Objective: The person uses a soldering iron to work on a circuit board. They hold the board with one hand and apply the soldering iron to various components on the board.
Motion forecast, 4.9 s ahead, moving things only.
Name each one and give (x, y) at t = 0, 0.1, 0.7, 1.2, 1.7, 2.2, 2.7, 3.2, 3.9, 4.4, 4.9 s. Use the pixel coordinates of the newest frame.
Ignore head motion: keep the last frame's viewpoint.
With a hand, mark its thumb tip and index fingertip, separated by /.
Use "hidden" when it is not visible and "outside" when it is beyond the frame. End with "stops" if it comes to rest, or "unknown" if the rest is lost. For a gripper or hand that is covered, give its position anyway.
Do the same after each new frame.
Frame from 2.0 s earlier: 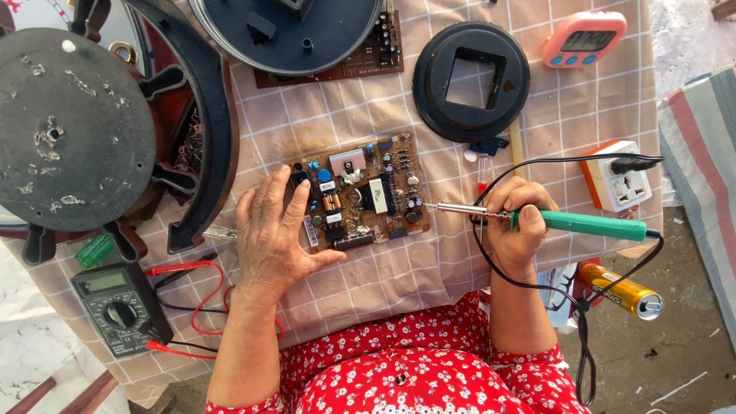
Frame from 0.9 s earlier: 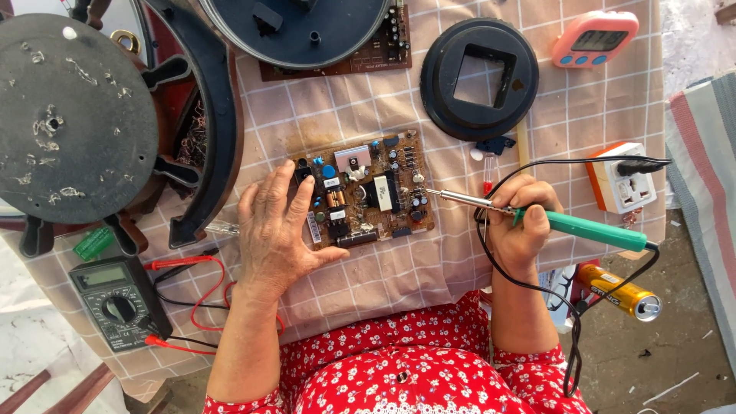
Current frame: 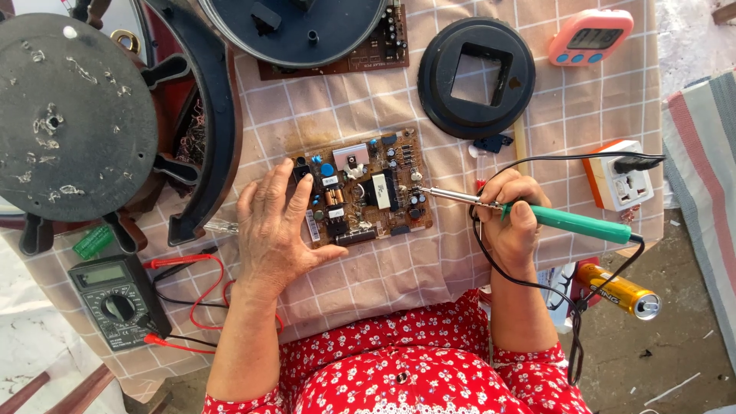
green-handled soldering iron: (529, 213) (529, 213) (549, 217) (536, 214) (535, 219) (534, 226) (505, 221) (505, 221) (497, 226) (498, 225) (502, 220)
right hand: (521, 201)/(501, 204) (521, 201)/(502, 203) (550, 208)/(525, 211) (530, 202)/(510, 207) (528, 209)/(507, 211) (532, 220)/(510, 218) (501, 225)/(480, 215) (499, 216)/(490, 211) (488, 226)/(481, 222) (486, 226)/(479, 222) (495, 217)/(486, 214)

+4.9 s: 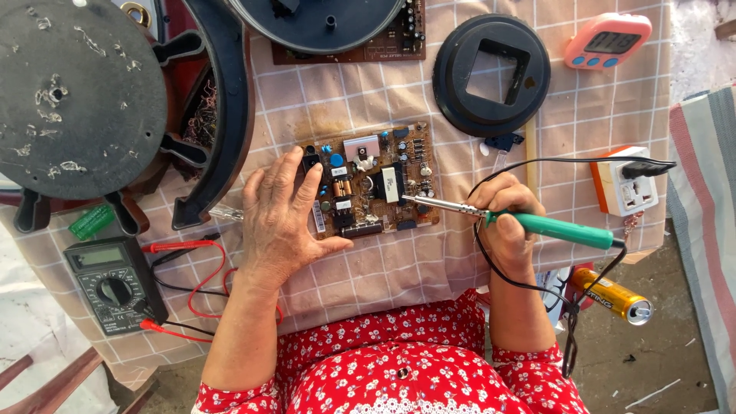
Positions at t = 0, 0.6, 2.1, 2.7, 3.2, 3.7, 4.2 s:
green-handled soldering iron: (512, 220) (513, 216) (515, 215) (518, 210) (529, 200) (532, 183) (530, 180)
left hand: (359, 243)/(319, 167) (357, 249)/(316, 173) (353, 258)/(313, 186) (357, 257)/(318, 182) (357, 259)/(317, 183) (358, 253)/(319, 174) (357, 241)/(319, 166)
right hand: (506, 217)/(496, 213) (512, 208)/(501, 204) (516, 205)/(500, 200) (520, 196)/(502, 192) (535, 185)/(519, 186) (556, 175)/(521, 172) (552, 170)/(521, 174)

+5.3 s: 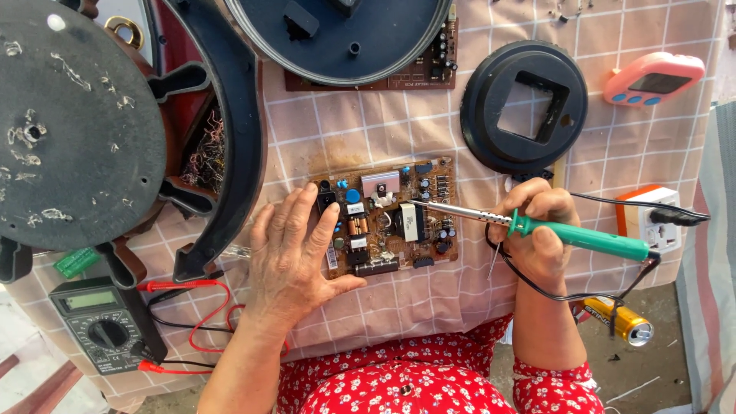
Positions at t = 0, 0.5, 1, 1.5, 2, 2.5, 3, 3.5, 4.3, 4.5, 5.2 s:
green-handled soldering iron: (537, 228) (542, 229) (548, 233) (600, 232) (574, 222) (574, 224) (574, 226) (590, 226) (578, 212) (573, 213) (573, 228)
right hand: (540, 232)/(532, 219) (551, 229)/(541, 220) (553, 231)/(544, 221) (613, 225)/(597, 218) (583, 212)/(571, 206) (581, 215)/(568, 209) (584, 220)/(568, 210) (608, 219)/(590, 214) (590, 212)/(581, 200) (581, 211)/(574, 202) (580, 226)/(575, 217)

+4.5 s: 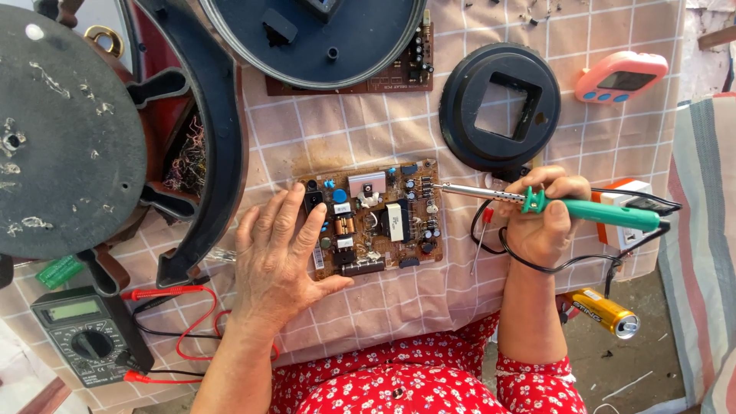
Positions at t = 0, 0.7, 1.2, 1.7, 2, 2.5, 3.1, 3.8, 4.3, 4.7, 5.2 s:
green-handled soldering iron: (549, 205) (549, 219) (572, 217) (556, 205) (548, 201) (548, 212) (560, 214) (531, 233) (535, 231) (540, 236) (532, 255)
right hand: (556, 202)/(550, 194) (555, 216)/(551, 209) (585, 215)/(574, 208) (568, 203)/(559, 195) (555, 199)/(548, 191) (555, 212)/(549, 200) (573, 213)/(562, 204) (538, 237)/(536, 223) (548, 235)/(541, 221) (550, 238)/(545, 226) (533, 258)/(533, 250)

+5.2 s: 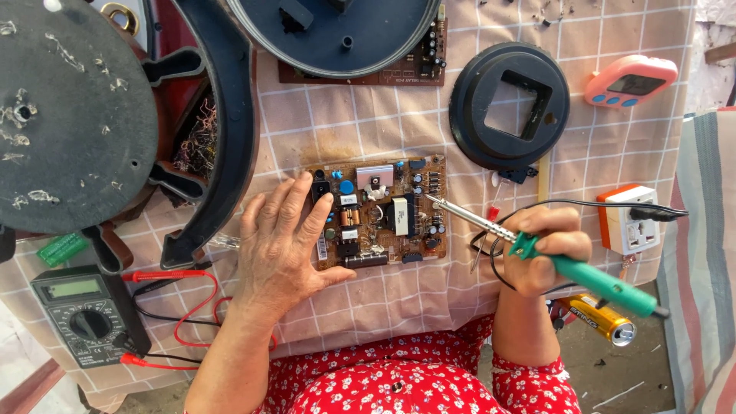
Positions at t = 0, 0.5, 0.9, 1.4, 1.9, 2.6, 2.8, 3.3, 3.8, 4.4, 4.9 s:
green-handled soldering iron: (539, 253) (475, 299) (435, 299) (418, 298) (507, 287) (491, 282) (485, 275) (458, 278) (494, 270) (501, 250) (510, 198)
right hand: (540, 256)/(540, 248) (462, 302)/(470, 297) (418, 294)/(420, 300) (410, 279)/(400, 295) (495, 292)/(499, 280) (474, 278)/(480, 272) (465, 265)/(471, 266) (431, 262)/(441, 267) (469, 268)/(473, 256) (488, 252)/(492, 242) (508, 194)/(508, 191)

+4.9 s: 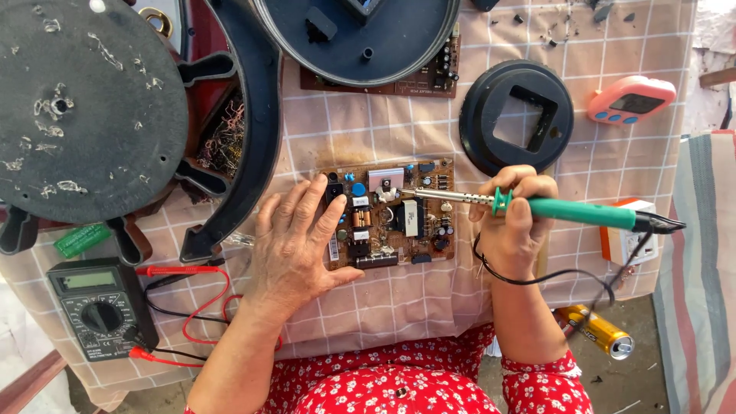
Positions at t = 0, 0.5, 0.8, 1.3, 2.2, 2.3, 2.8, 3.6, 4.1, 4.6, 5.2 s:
green-handled soldering iron: (520, 205) (526, 219) (524, 218) (523, 203) (544, 192) (537, 191) (537, 188) (531, 177) (525, 189) (526, 181) (546, 185)
right hand: (519, 201)/(518, 198) (522, 219)/(523, 210) (522, 218)/(519, 209) (518, 205)/(525, 192) (555, 195)/(548, 182) (547, 194)/(541, 182) (549, 192)/(542, 180) (539, 181)/(533, 169) (533, 195)/(530, 179) (533, 185)/(528, 171) (559, 186)/(550, 176)

